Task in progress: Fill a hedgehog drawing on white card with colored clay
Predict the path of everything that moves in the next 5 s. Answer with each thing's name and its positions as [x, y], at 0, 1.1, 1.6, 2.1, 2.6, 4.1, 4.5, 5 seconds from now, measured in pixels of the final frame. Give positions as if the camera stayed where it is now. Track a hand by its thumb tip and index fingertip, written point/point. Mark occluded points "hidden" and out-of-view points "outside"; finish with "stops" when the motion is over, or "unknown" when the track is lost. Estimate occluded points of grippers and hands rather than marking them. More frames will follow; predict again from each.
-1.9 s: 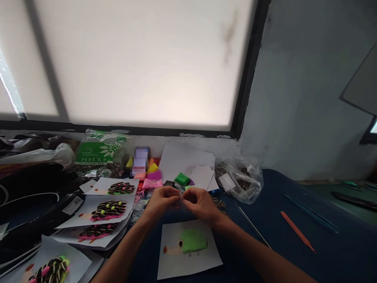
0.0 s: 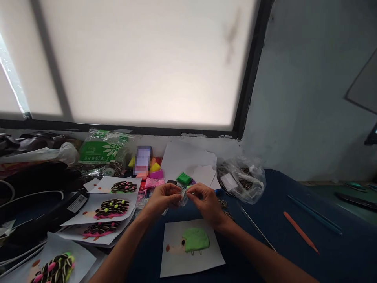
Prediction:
white card with green clay hedgehog: [191, 246] [191, 246] [190, 248] [190, 247] [189, 237] stops
small clear bag of brown clay: [180, 198] [163, 199] stops
small pinch of brown clay: [187, 193] hidden hidden hidden hidden [204, 207] [204, 208] [206, 204]
left hand: [185, 195]/[181, 191] [185, 218]/[186, 219] [181, 220]/[184, 221] [180, 221]/[185, 223] [178, 213]/[182, 217] [209, 200]/[204, 219] [210, 212]/[206, 218] [209, 218]/[208, 219]
right hand: [186, 192]/[185, 196] [199, 216]/[203, 228] [200, 228]/[195, 230] [203, 230]/[205, 238] [202, 224]/[200, 228] [204, 209]/[205, 215] [202, 211]/[203, 216] [203, 209]/[198, 204]

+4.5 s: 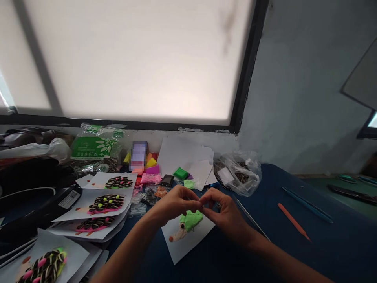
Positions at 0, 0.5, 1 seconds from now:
small pinch of brown clay: [200, 201] [202, 197] [203, 194]
left hand: [206, 204]/[202, 211] [205, 210]/[204, 211] [197, 202]/[204, 202]
right hand: [198, 204]/[199, 208] [198, 202]/[195, 198] [201, 203]/[200, 189]

